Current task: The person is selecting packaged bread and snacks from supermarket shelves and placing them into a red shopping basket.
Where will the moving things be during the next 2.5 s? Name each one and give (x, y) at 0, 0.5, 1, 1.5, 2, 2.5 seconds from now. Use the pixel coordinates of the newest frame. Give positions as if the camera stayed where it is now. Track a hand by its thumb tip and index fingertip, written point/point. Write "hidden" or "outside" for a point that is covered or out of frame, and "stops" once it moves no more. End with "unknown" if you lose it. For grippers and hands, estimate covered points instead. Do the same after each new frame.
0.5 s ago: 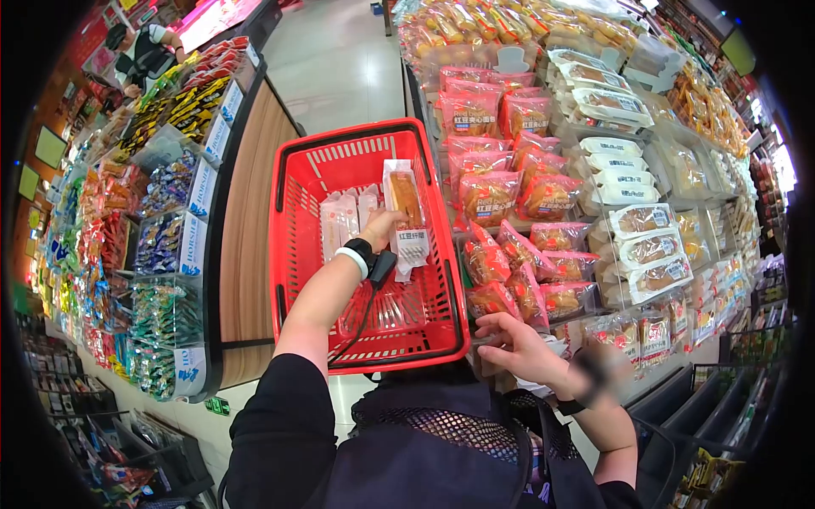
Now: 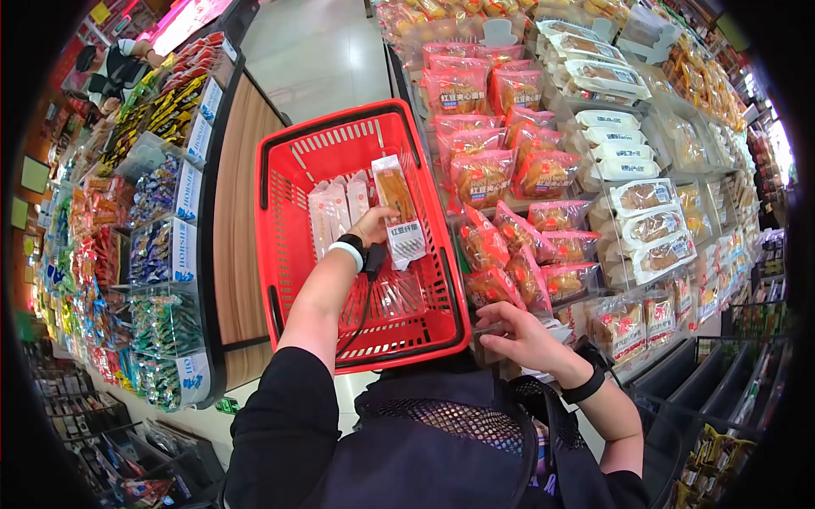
left hand: (396, 210)/(403, 205) (405, 219)/(368, 192) (397, 211)/(375, 187) (398, 210)/(383, 187) (409, 219)/(394, 187) (412, 247)/(408, 206)
right hand: (483, 340)/(481, 314) (484, 342)/(481, 317) (494, 341)/(490, 320) (500, 337)/(494, 318) (502, 337)/(498, 319) (505, 333)/(501, 314)

